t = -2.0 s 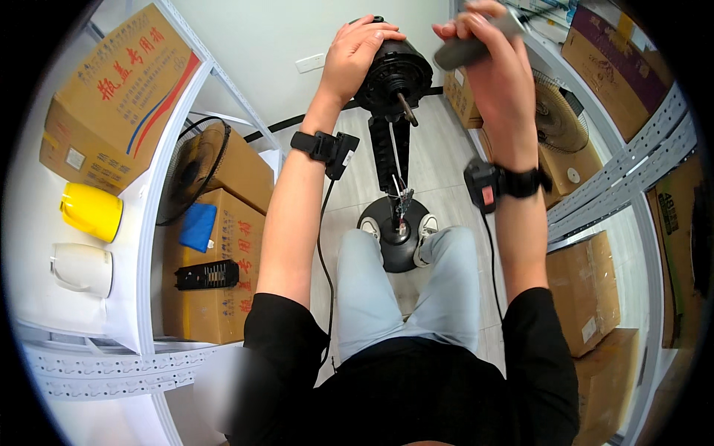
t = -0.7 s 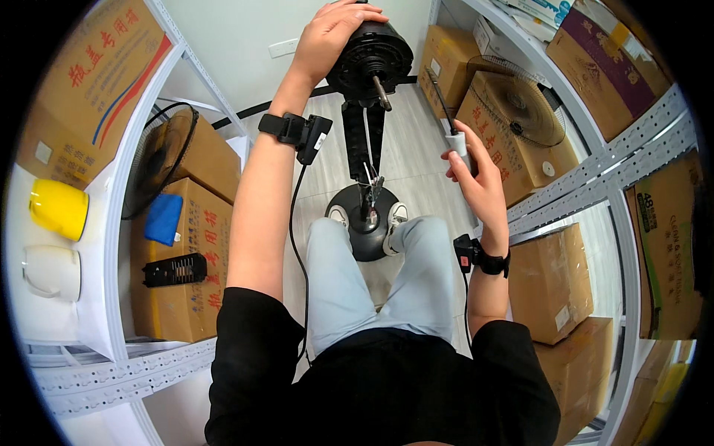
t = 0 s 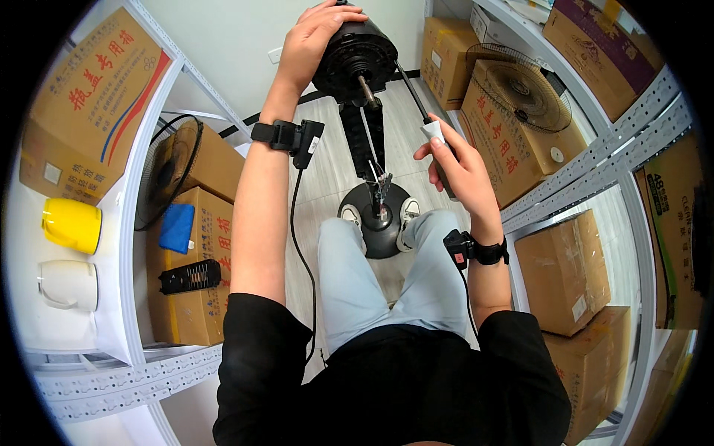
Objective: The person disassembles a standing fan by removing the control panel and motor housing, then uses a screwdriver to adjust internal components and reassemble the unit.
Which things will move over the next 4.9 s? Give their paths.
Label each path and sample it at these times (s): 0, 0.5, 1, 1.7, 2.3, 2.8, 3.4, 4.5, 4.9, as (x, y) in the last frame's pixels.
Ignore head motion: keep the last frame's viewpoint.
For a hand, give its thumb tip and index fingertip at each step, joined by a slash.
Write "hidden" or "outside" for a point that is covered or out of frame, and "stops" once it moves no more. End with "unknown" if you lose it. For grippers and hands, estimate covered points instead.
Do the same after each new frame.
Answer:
gray-handled screwdriver: (434, 133) (427, 139) (414, 135) (419, 127) (424, 124) (432, 126) (432, 120) (418, 118) (418, 118)
right hand: (434, 142)/(427, 118) (422, 151)/(427, 122) (413, 145)/(410, 123) (415, 141)/(426, 117) (421, 142)/(427, 116) (434, 145)/(442, 126) (444, 164)/(453, 129) (431, 159)/(441, 127) (432, 159)/(442, 126)

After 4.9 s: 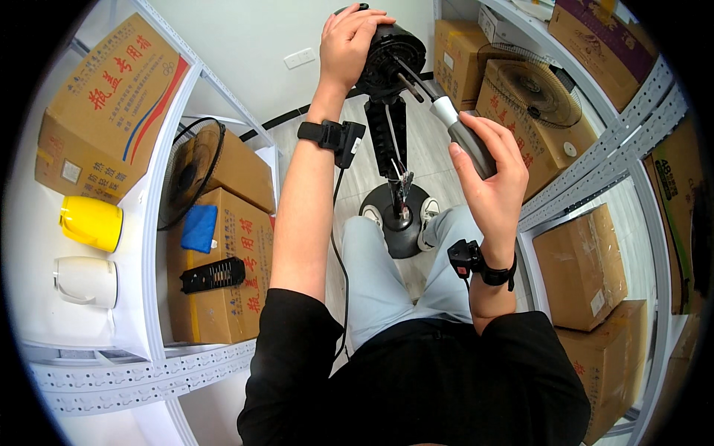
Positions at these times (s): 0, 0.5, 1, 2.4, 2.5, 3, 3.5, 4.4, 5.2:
gray-handled screwdriver: (444, 110) (444, 110) (443, 109) (424, 126) (423, 126) (423, 126) (424, 125) (424, 139) (430, 121)
left hand: (370, 23)/(385, 22) (369, 22)/(384, 21) (371, 24)/(385, 21) (369, 22)/(383, 21) (369, 23)/(384, 21) (370, 22)/(383, 20) (371, 23)/(384, 21) (362, 22)/(379, 20) (357, 12)/(372, 8)
right hand: (458, 147)/(466, 118) (457, 147)/(466, 120) (458, 148)/(463, 117) (438, 164)/(442, 137) (438, 163)/(442, 136) (439, 164)/(434, 140) (440, 163)/(437, 139) (438, 176)/(435, 157) (437, 152)/(440, 133)

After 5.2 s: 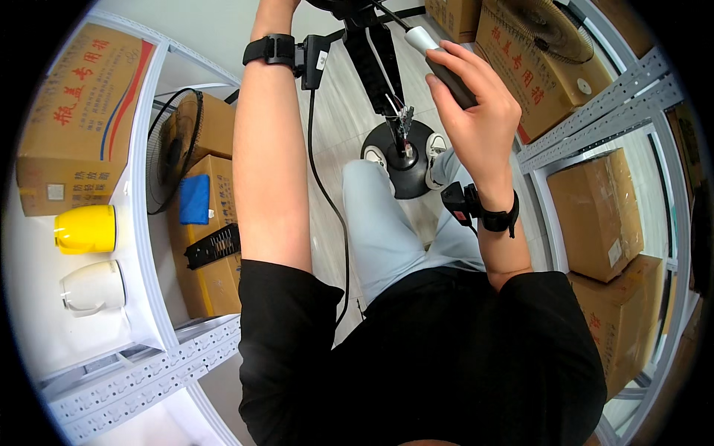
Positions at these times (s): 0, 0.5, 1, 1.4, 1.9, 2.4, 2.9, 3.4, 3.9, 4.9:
gray-handled screwdriver: (421, 41) (418, 37) (419, 30) (441, 47) (490, 46) (390, 18) (373, 11) (381, 16) outside outside
black standing fan body: (368, 47) (369, 46) (370, 47) (368, 44) (383, 39) (381, 28) (377, 15) (375, 12) (378, 28) (378, 28)
right hand: (435, 78)/(436, 55) (434, 74)/(433, 50) (439, 67)/(429, 44) (461, 89)/(460, 60) (510, 73)/(489, 54) (396, 37)/(393, 21) (355, 22)/(361, 11) (359, 18)/(363, 18) outside outside

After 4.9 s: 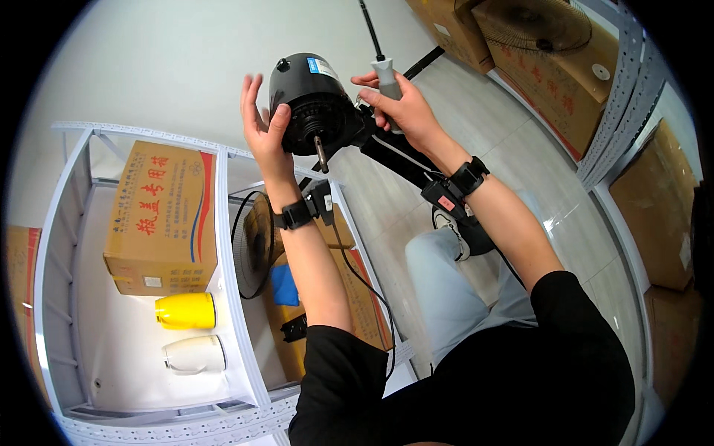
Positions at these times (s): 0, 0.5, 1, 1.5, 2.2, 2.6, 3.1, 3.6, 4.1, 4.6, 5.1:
gray-handled screwdriver: (384, 70) (360, 74) (362, 75) (417, 100) (453, 188) (484, 193) (519, 192) (521, 195) (496, 206) (521, 199) (441, 130)
black standing fan body: (375, 140) (376, 147) (373, 155) (374, 164) (384, 149) stops
black slotted control panel: (295, 329) (295, 329) (295, 329) (295, 329) (295, 329) (295, 329) (295, 329) (297, 333) (321, 325) (357, 275) (367, 258)
left hand: (282, 103)/(262, 77) (280, 102)/(272, 87) (289, 100)/(275, 85) (299, 113)/(274, 87) (442, 203)/(456, 199) (366, 257)/(375, 246) (320, 319)/(336, 315) (320, 317)/(322, 314) (350, 323)/(353, 312) (385, 301)/(387, 289) (397, 290)/(400, 277)
right hand: (360, 94)/(359, 83) (343, 95)/(338, 86) (347, 92)/(340, 83) (402, 115)/(393, 99) (448, 193)/(446, 195) (474, 191)/(474, 196) (507, 188)/(507, 195) (513, 191)/(512, 199) (486, 207)/(487, 211) (509, 198)/(511, 201) (431, 146)/(430, 133)

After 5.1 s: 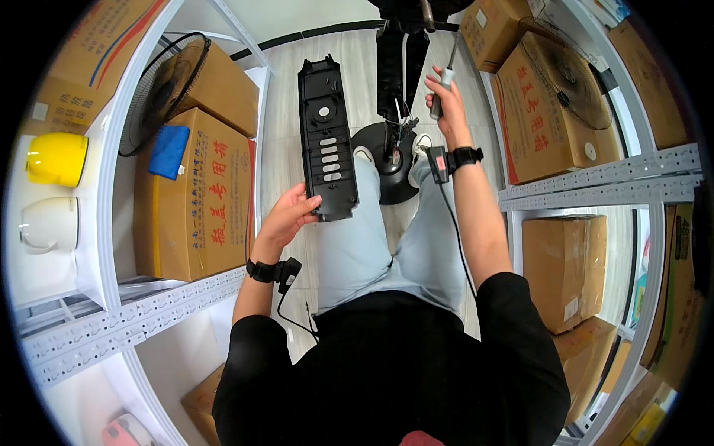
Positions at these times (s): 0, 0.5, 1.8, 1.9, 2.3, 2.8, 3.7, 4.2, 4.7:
gray-handled screwdriver: (446, 77) (422, 75) (423, 77) (423, 80) (429, 80) (439, 71) (440, 72) (433, 67) (458, 117)
black standing fan body: (402, 54) (396, 63) (399, 54) (398, 56) (405, 62) (410, 50) stops
black slotted control panel: (327, 139) (320, 138) (320, 137) (321, 134) (314, 132) (243, 154) (177, 211) stops
left hand: (317, 198)/(322, 185) (312, 194)/(318, 182) (311, 184)/(320, 177) (313, 177)/(323, 170) (315, 174)/(324, 166) (261, 197)/(269, 183) (193, 214)/(199, 210) (260, 175)/(260, 170) (410, 55)/(392, 30)
right hand: (428, 82)/(432, 73) (404, 77)/(410, 80) (403, 77)/(409, 82) (404, 79)/(410, 84) (406, 80)/(413, 84) (416, 71)/(424, 74) (424, 65)/(432, 69) (414, 68)/(421, 70) (442, 119)/(443, 114)

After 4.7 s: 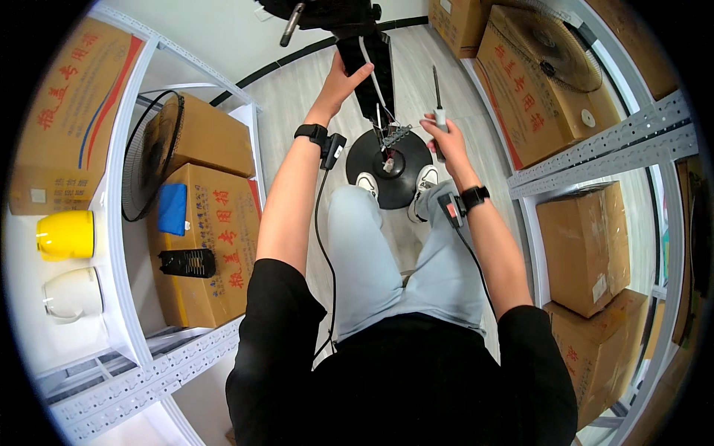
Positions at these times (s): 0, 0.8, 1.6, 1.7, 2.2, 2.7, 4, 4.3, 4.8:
gray-handled screwdriver: (440, 116) (462, 149) (564, 145) (564, 142) (421, 173) (400, 189) (393, 169) (385, 158) (386, 156)
black standing fan body: (366, 61) (341, 68) (330, 69) stops
left hand: (370, 66)/(347, 44) (329, 81)/(294, 69) (363, 148)/(357, 135) (373, 156)/(374, 144) (379, 127)/(383, 117) (355, 138)/(364, 136) (360, 132)/(366, 134) (353, 121)/(359, 122) (352, 118)/(352, 118)
right hand: (423, 122)/(425, 117) (443, 154)/(444, 146) (555, 143)/(553, 146) (554, 140)/(553, 144) (418, 192)/(420, 176) (401, 209)/(408, 186) (396, 182)/(400, 171) (386, 170)/(392, 156) (386, 167)/(388, 157)

